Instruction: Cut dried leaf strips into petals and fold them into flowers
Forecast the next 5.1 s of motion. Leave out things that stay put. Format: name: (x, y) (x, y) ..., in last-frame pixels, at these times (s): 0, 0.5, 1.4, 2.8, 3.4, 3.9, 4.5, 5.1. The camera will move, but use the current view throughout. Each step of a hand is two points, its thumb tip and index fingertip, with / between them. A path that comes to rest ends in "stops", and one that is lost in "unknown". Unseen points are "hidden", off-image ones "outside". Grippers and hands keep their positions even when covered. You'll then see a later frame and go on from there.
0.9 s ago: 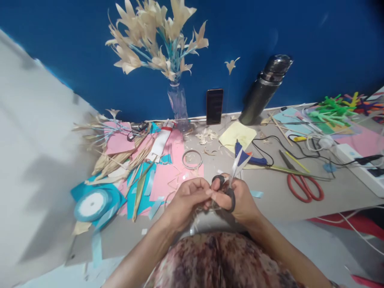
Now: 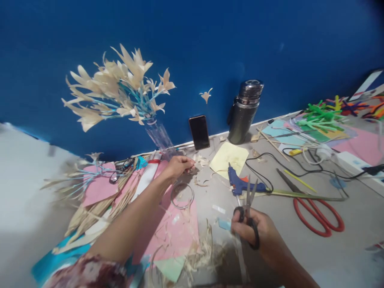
black-handled scissors: (248, 213) (229, 243) (263, 260) (193, 275) (195, 269) (195, 275) (192, 275) (210, 253)
small dried leaf petal: hidden hidden hidden (149, 269) (153, 262) (154, 264) (152, 259) hidden
left hand: (197, 164)/(195, 166) (214, 229)/(219, 215) (149, 260)/(149, 267) (156, 254)/(151, 254) (165, 252)/(162, 251) (165, 253)/(165, 251) (160, 253)/(160, 251) (153, 242)/(160, 234)
right hand: (231, 225)/(235, 226) (218, 271)/(225, 273) outside/(253, 268) outside outside outside outside (200, 276)/(217, 283)

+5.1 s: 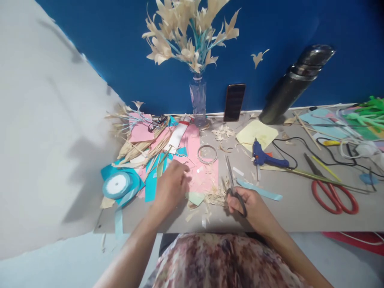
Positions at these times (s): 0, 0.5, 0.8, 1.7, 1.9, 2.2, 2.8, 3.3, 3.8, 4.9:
black-handled scissors: (232, 188) (232, 188) (229, 188) (229, 184) (229, 185) (229, 185) (232, 174) (238, 175) (243, 167) (242, 179)
small dried leaf petal: hidden hidden hidden hidden hidden (198, 169) (217, 181) (220, 184) (223, 179) (224, 191)
left hand: (184, 173)/(189, 171) (198, 183)/(197, 185) (196, 180)/(196, 184) (197, 178)/(196, 177) (197, 178)/(195, 178) (197, 169)/(197, 176) (216, 181)/(210, 186) (224, 183)/(219, 188) (221, 174)/(216, 179) (227, 190)/(221, 194)
right hand: (224, 197)/(232, 207) (224, 198)/(231, 206) (222, 197)/(230, 205) (223, 193)/(231, 203) (222, 195)/(230, 203) (222, 195)/(229, 201) (218, 186)/(223, 180) (222, 186)/(226, 179) (228, 179)/(232, 173) (224, 196)/(228, 187)

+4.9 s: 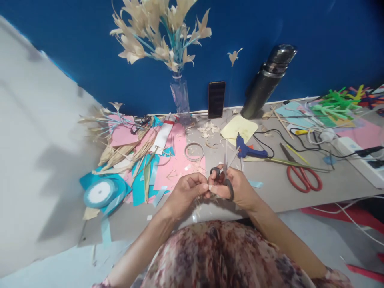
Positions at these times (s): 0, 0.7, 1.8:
right hand: (208, 191)/(212, 182) (208, 187)/(214, 181) (212, 180)/(217, 175)

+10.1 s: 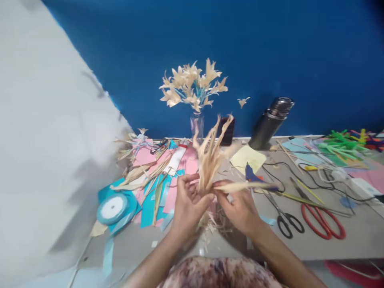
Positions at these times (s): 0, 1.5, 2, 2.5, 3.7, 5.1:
bundle of dried corn husks: (209, 162) (38, 185) (143, 186) (149, 188) (137, 177) (137, 177)
single dried corn husk leaf: (240, 186) hidden hidden (233, 212) (220, 184) (222, 196)
left hand: (214, 196)/(206, 185) (92, 194)/(88, 194) (128, 207)/(122, 199) (108, 189)/(117, 182) (212, 171)/(217, 177) (222, 178)/(218, 183)

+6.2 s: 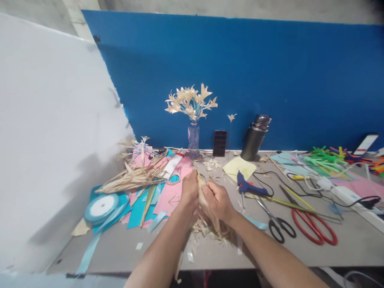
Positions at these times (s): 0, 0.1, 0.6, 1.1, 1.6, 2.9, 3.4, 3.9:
single dried corn husk leaf: (203, 194) (206, 190) (210, 179) (238, 193) (220, 183) (205, 177) (207, 180) (213, 187)
left hand: (198, 165)/(199, 177) (197, 165)/(201, 176) (202, 180)/(205, 191) (191, 181)/(203, 190) (206, 188)/(209, 203) (206, 163)/(204, 166) (206, 159)/(207, 166) (211, 168)/(209, 179)
right hand: (205, 184)/(211, 196) (209, 179)/(214, 191) (216, 179)/(216, 192) (249, 180)/(245, 193) (224, 191)/(226, 209) (208, 176)/(211, 182) (211, 158)/(213, 167) (214, 160)/(212, 166)

